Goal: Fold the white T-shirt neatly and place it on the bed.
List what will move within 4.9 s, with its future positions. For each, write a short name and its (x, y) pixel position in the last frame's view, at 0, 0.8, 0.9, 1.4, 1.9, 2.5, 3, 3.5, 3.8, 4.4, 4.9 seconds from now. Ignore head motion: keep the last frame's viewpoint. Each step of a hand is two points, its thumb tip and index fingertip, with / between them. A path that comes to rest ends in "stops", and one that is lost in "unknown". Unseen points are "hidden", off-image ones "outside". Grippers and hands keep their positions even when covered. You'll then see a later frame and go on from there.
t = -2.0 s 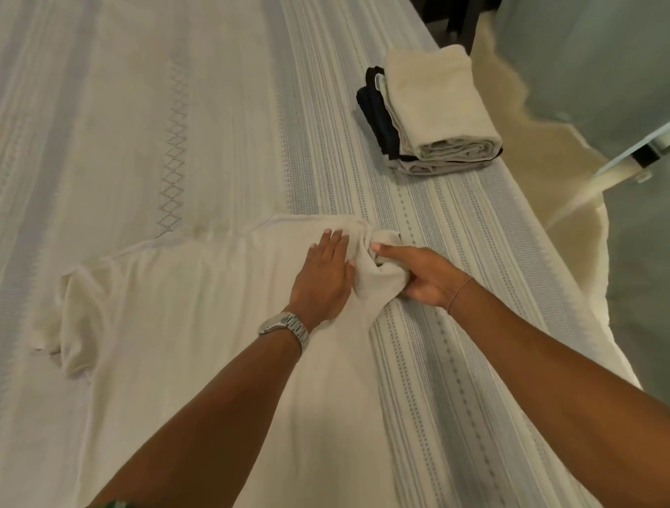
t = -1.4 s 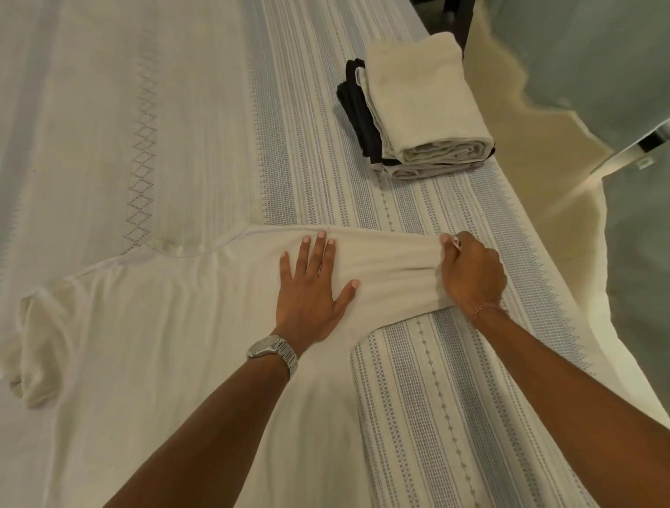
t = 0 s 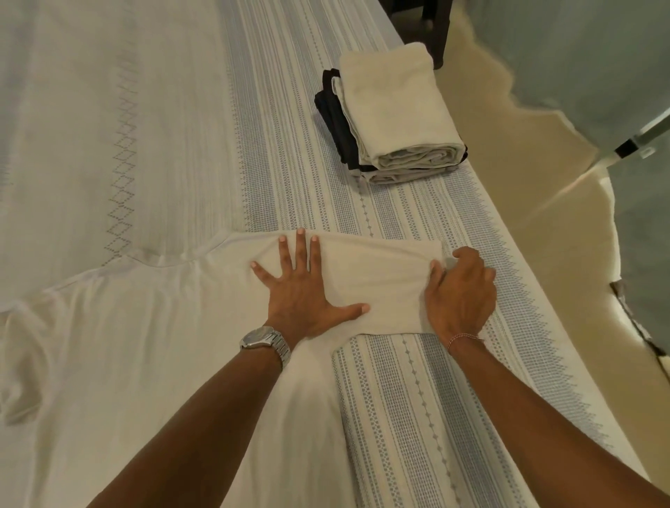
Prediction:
white T-shirt: (183, 388) (185, 385) (189, 387) (226, 401) (184, 390) (184, 384) (138, 399) (135, 400) (122, 402) (142, 395) (119, 408)
left hand: (367, 300)/(311, 236) (323, 282)/(294, 239) (304, 293)/(280, 256) (207, 341)/(180, 304) outside (0, 329)/(1, 342) outside outside outside outside outside
right hand: (440, 262)/(458, 260) (400, 264)/(419, 236) (375, 265)/(392, 233) (325, 302)/(348, 269) (51, 370)/(80, 325) (36, 359)/(56, 312) (39, 357)/(58, 311) (40, 357)/(59, 311) (35, 359)/(57, 312) outside/(54, 309) (20, 366)/(66, 305)

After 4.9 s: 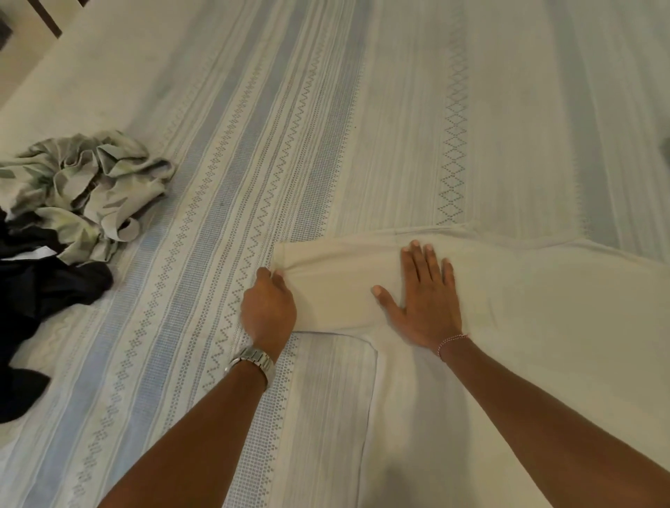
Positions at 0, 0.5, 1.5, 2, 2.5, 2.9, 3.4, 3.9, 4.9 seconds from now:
white T-shirt: (523, 367) (522, 360) (523, 378) (525, 381) (537, 431) (549, 474) outside outside outside
left hand: (274, 272)/(270, 284) (282, 242)/(274, 254) (269, 263)/(270, 281) (273, 275)/(261, 290) (311, 367)/(299, 386) outside outside outside outside
right hand: (379, 287)/(410, 248) (369, 274)/(398, 231) (356, 304)/(371, 269) (332, 333)/(367, 271) (371, 378)/(360, 346) (388, 483)/(362, 467) (387, 455)/(364, 447) (371, 456)/(352, 446) (525, 454)/(491, 442)

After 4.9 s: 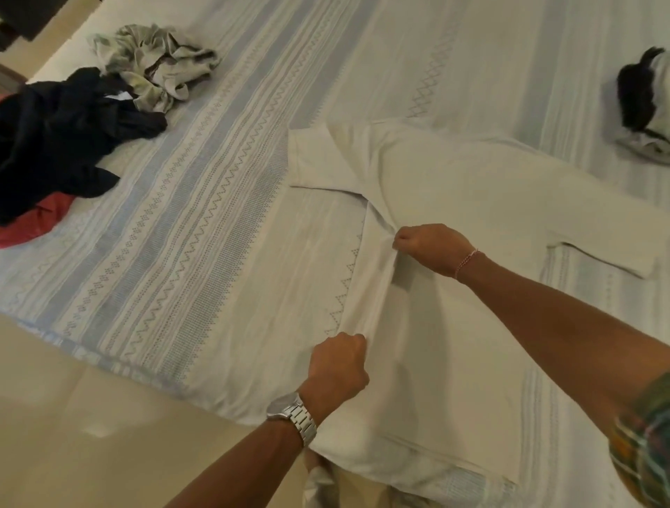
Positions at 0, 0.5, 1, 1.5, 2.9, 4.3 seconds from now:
white T-shirt: (445, 288) (458, 297) (460, 269) (456, 280) (450, 291) (448, 275)
left hand: (357, 366)/(354, 353) (409, 376)/(412, 368) (391, 359)/(378, 371) (353, 410)/(353, 383) (299, 406)/(318, 397) (350, 298)/(348, 290)
right hand: (414, 243)/(398, 241) (438, 259)/(421, 252) (428, 292)/(432, 274) (395, 395)/(421, 410) (384, 418)/(391, 425) (389, 286)/(397, 277)

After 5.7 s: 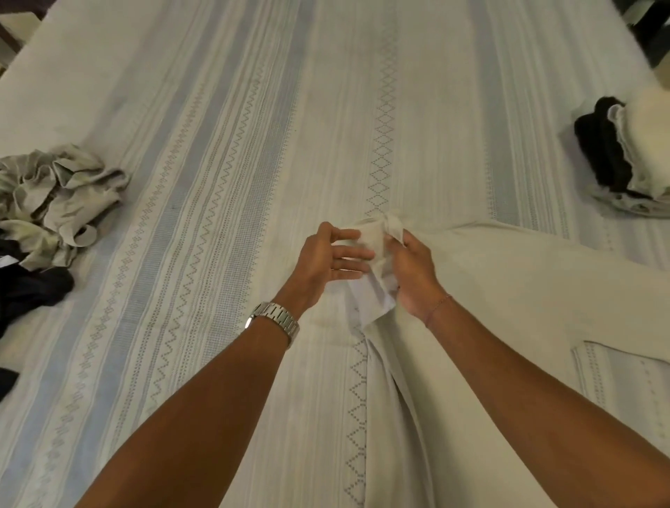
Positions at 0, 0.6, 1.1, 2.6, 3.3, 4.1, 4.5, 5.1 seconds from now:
white T-shirt: (476, 346) (481, 350) (480, 336) (473, 318) (482, 340) (483, 365) (482, 373) (481, 398)
left hand: (333, 235)/(359, 240) (374, 272)/(362, 249) (382, 245)/(371, 248) (381, 252)/(373, 257) (376, 260)/(364, 252) (400, 382)/(388, 343) (405, 390)/(388, 346) (420, 488)/(407, 427)
right hand: (385, 232)/(375, 232) (505, 228)/(492, 216) (473, 242)/(485, 226) (379, 201)/(381, 200) (429, 287)/(433, 284) (423, 362)/(428, 373) (420, 383)/(438, 404) (432, 462)/(450, 492)

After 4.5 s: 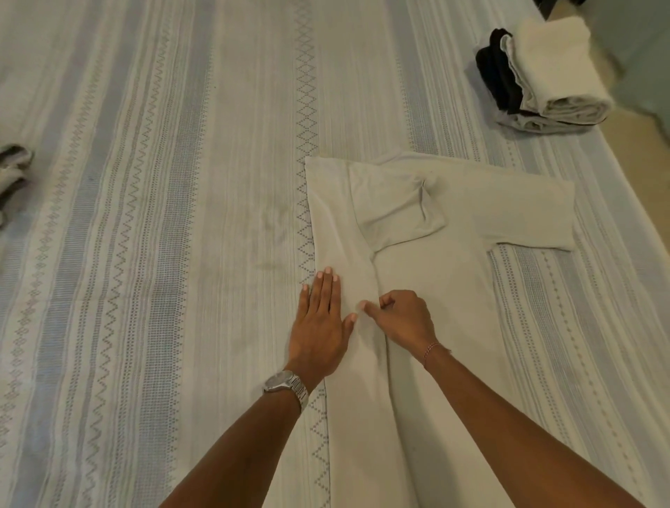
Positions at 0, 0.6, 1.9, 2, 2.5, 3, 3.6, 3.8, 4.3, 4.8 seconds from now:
white T-shirt: (414, 283) (415, 303) (425, 337) (425, 334) (418, 315) (411, 296) (409, 279) (406, 282) (409, 280) (418, 264)
left hand: (350, 312)/(331, 277) (373, 390)/(356, 343) (390, 504)/(378, 448) (386, 482)/(375, 439) (339, 360)/(335, 326) (347, 256)/(337, 236) (368, 195)/(349, 172) (376, 197)/(351, 171) (404, 210)/(361, 172) (348, 163)/(365, 185)
right hand: (363, 303)/(379, 317) (380, 365)/(398, 387) outside outside (364, 355)/(359, 327) (413, 232)/(434, 214) (446, 180)/(441, 180) (453, 189)/(453, 194) (450, 185)/(450, 200) (351, 187)/(351, 170)

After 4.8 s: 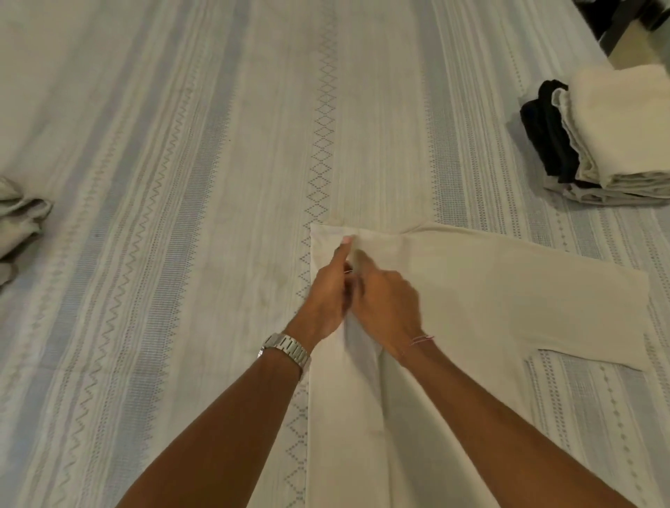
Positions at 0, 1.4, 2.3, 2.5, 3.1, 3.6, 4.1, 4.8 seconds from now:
white T-shirt: (429, 377) (422, 378) (428, 437) (429, 447) (427, 452) (444, 450) (433, 453) (396, 414)
left hand: (352, 244)/(373, 265) (335, 270)/(331, 254) (401, 496)/(386, 437) outside/(386, 502) outside outside outside/(519, 505) (410, 486)/(420, 483)
right hand: (354, 273)/(358, 249) (318, 339)/(316, 328) outside outside outside outside outside outside

